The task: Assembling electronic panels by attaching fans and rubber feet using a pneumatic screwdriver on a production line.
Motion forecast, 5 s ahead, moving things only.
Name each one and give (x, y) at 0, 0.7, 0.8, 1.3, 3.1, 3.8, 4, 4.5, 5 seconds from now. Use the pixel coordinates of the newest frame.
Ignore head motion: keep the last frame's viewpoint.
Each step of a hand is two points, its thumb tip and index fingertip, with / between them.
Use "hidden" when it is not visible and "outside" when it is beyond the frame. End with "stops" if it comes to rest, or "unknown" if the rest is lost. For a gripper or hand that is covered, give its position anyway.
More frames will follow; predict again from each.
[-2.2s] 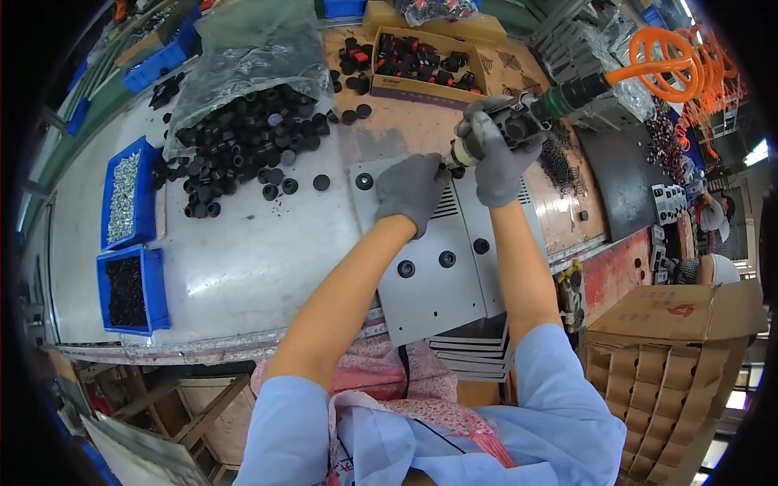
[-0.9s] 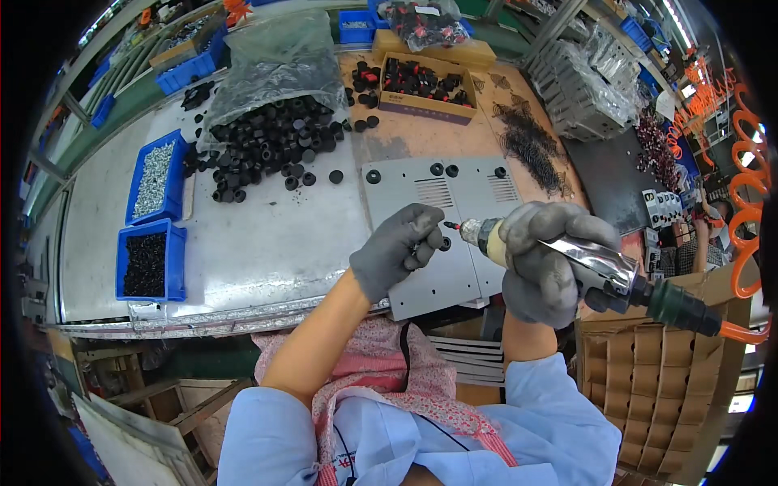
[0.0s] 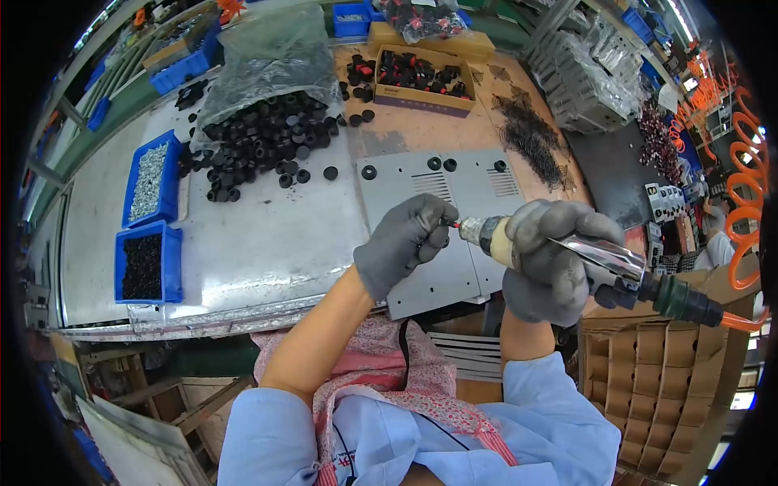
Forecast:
pneumatic screwdriver: (583, 262) (609, 229) (604, 217) (517, 132) (608, 294) (635, 264) (630, 239) (574, 144) (577, 144)
left hand: (447, 210)/(447, 219) (452, 175)/(441, 160) (453, 171)/(444, 156) (457, 171)/(451, 164) (451, 201)/(462, 229) (497, 185)/(486, 168) (505, 174)/(492, 167) (507, 166)/(498, 164) (510, 166)/(501, 163)
right hand: (573, 280)/(596, 223) (601, 227)/(624, 184) (594, 211)/(613, 172) (489, 121)/(496, 110) (579, 311)/(609, 250) (631, 269)/(659, 231) (620, 233)/(642, 206) (554, 126)/(561, 119) (557, 124)/(561, 118)

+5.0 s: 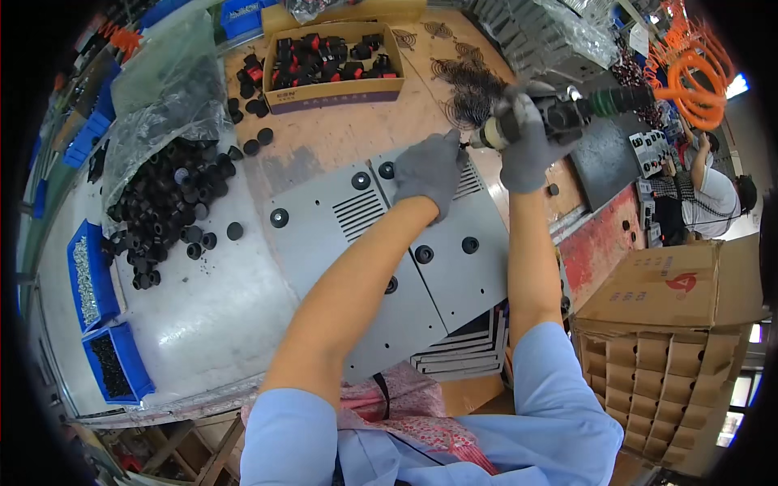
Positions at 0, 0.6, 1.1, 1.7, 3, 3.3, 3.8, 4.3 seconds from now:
pneumatic screwdriver: (553, 122) (537, 100) (528, 88) (651, 277) (595, 463) (600, 451) (643, 388) (621, 318)
round black rubber foot: (469, 245) (469, 245) (469, 245) (469, 245) (469, 245) (469, 245) (466, 236) (517, 275)
left hand: (462, 152)/(450, 148) (460, 150)/(450, 143) (459, 150)/(450, 143) (443, 119)/(439, 127) (428, 285)/(451, 315) (449, 307)/(458, 311) (472, 244)/(463, 224) (513, 279)/(508, 266)
right hand: (521, 95)/(527, 85) (509, 82)/(515, 74) (494, 79)/(498, 65) (623, 248)/(643, 192) (575, 468)/(624, 444) (589, 461)/(641, 427) (642, 389)/(676, 352) (604, 298)/(616, 271)

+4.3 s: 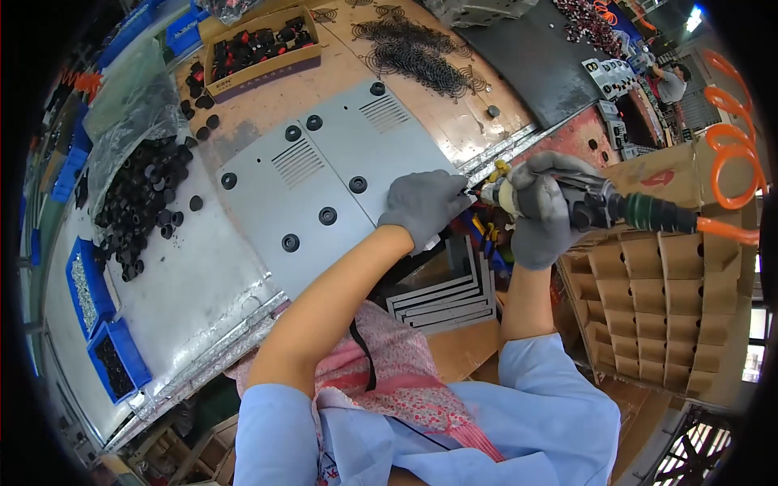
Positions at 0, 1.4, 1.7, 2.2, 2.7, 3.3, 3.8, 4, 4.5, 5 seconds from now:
pneumatic screwdriver: (577, 204) (513, 341) (493, 360) (510, 358) (559, 293) (503, 245) (510, 254) (533, 313) (480, 367) (467, 394)
handful of silver screws: hidden (357, 269) (349, 288) hidden hidden hidden hidden (340, 224) (346, 283) hidden
round black rubber foot: (357, 185) (357, 185) (357, 185) (357, 185) (403, 211) (411, 239) (407, 234) stops
left hand: (466, 202)/(460, 192) (349, 234)/(377, 231) (345, 240)/(375, 255) (356, 229)/(362, 229) (401, 217)/(391, 211) (410, 251)/(407, 232) (408, 241)/(403, 222) (337, 189)/(359, 186) (330, 240)/(366, 247) (318, 244)/(365, 269)
right hand: (548, 184)/(555, 154) (501, 374)/(537, 283) (471, 363)/(493, 294) (506, 371)/(548, 315) (558, 300)/(587, 236) (476, 254)/(485, 198) (486, 255)/(497, 195) (553, 328)/(592, 263) (476, 376)/(496, 305) (460, 407)/(469, 353)

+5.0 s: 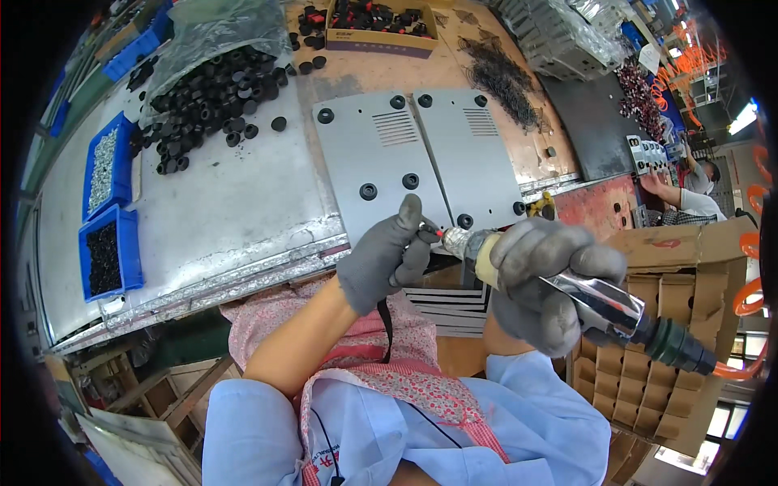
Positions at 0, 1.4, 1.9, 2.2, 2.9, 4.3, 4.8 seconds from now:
pneumatic screwdriver: (581, 296) (558, 243) (546, 233) (587, 272) (556, 290) (488, 282) (452, 269)
handful of silver screws: hidden hidden hidden (388, 196) (389, 251) hidden hidden
round black rubber foot: (368, 192) (368, 192) (368, 192) (368, 192) (368, 192) (370, 253) (373, 254)
round black rubber foot: (411, 181) (446, 232) stops
left hand: (411, 196)/(434, 235) (445, 242)/(442, 226) (444, 239)/(444, 225) (395, 164)/(413, 172) (395, 207)/(416, 220) (376, 267)/(371, 244) (377, 266)/(371, 245)
right hand: (560, 323)/(599, 251) (528, 238)/(547, 203) (509, 230)/(517, 189) (583, 288)/(621, 225) (542, 321)/(568, 245) (457, 307)/(475, 244) (396, 271)/(413, 235)

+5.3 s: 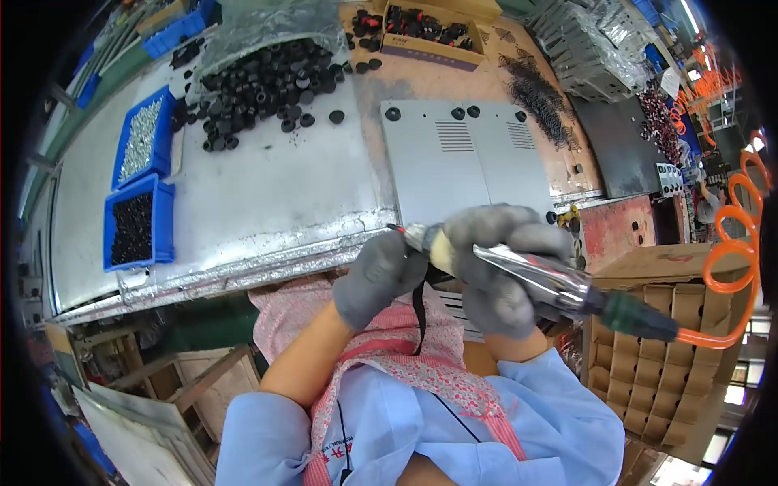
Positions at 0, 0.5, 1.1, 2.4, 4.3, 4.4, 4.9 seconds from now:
pneumatic screwdriver: (523, 272) (424, 293) (464, 309) (503, 335) (490, 336) (479, 342) (466, 345)
left hand: (387, 233)/(427, 253) (329, 213)/(376, 233) (366, 207)/(390, 200) (477, 260)/(477, 271) (444, 257)/(453, 260) (443, 260)/(452, 262) (436, 263)/(445, 264)
right hand: (503, 284)/(512, 226) (414, 307)/(419, 250) (444, 329)/(467, 271) (478, 354)/(497, 314) (479, 350)/(502, 314) (464, 359)/(486, 320) (460, 363)/(467, 329)

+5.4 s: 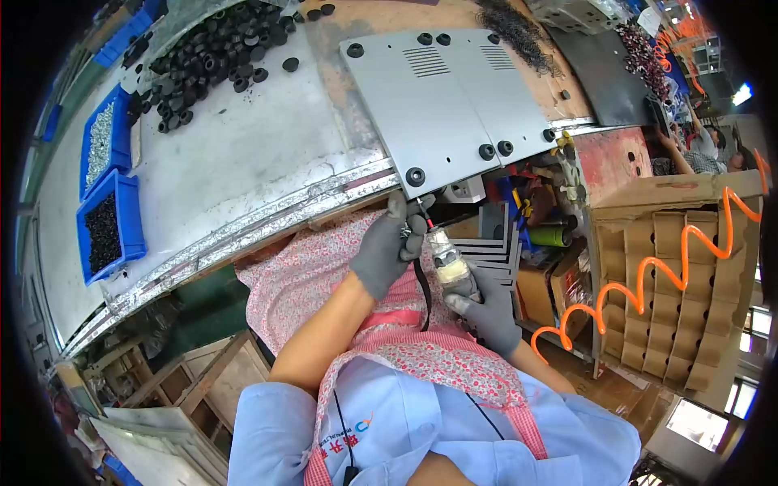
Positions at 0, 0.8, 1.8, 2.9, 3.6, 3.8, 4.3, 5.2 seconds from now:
pneumatic screwdriver: (455, 277) (447, 273) (619, 169) (580, 138) stops
gray vented metal panel: (421, 108) (421, 108) (421, 108) (421, 108) (421, 108) (421, 108) (444, 106) (329, 44)
gray vented metal panel: (496, 96) (496, 96) (496, 96) (496, 96) (496, 96) (496, 96) (527, 101) (458, 73)
round black rubber foot: (416, 176) (416, 176) (416, 176) (416, 176) (416, 176) (416, 176) (413, 96) hidden
round black rubber foot: (486, 152) (486, 152) (486, 152) (486, 152) (486, 152) (486, 152) (515, 93) hidden
left hand: (396, 195)/(427, 204) (404, 191)/(432, 202) (393, 195)/(413, 195) (121, 170)/(142, 136) (406, 209)/(420, 208) (404, 207)/(415, 205) (425, 198)/(441, 189) (381, 96)/(379, 84)
right hand: (451, 301)/(457, 264) (434, 296)/(454, 258) (597, 167)/(594, 159) (492, 148)/(493, 127) (520, 167)/(508, 165) (501, 177)/(491, 177) (530, 152)/(515, 148) (421, 153)/(419, 135)

